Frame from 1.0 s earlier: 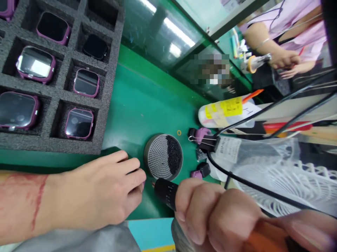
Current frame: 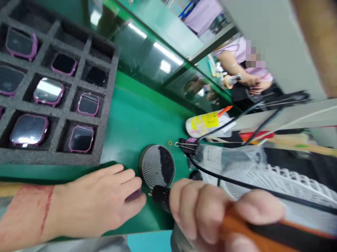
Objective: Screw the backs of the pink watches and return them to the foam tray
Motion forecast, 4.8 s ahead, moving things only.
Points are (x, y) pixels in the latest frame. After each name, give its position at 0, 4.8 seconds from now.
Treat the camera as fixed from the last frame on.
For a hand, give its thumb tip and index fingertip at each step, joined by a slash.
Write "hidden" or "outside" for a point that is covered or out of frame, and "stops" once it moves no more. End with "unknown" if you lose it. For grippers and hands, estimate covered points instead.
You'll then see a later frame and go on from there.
left hand: (130, 203)/(131, 201) (136, 203)/(138, 208)

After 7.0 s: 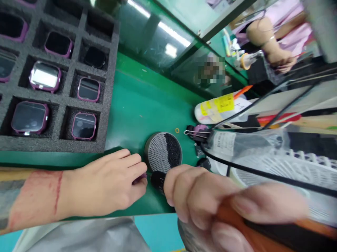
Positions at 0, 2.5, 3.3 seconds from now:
orange electric screwdriver: (242, 220) (236, 212) (287, 204)
right hand: (228, 229)/(254, 218) (214, 242)/(268, 216) (247, 187)/(278, 184)

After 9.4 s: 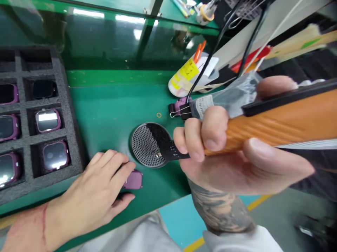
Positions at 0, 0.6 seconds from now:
orange electric screwdriver: (253, 130) (232, 144)
right hand: (245, 137)/(283, 87) (196, 142)/(213, 122)

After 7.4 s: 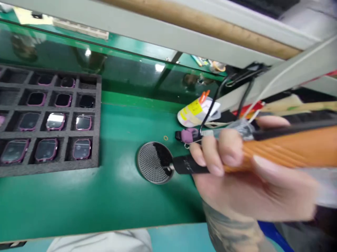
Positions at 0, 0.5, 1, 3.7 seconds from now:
orange electric screwdriver: (255, 150) (261, 156) (226, 159) (184, 193)
pink smartwatch body: hidden (122, 208) (134, 197) (137, 188)
right hand: (249, 154)/(268, 123) (229, 149)/(229, 137) (221, 161)/(217, 143) (166, 200)/(179, 195)

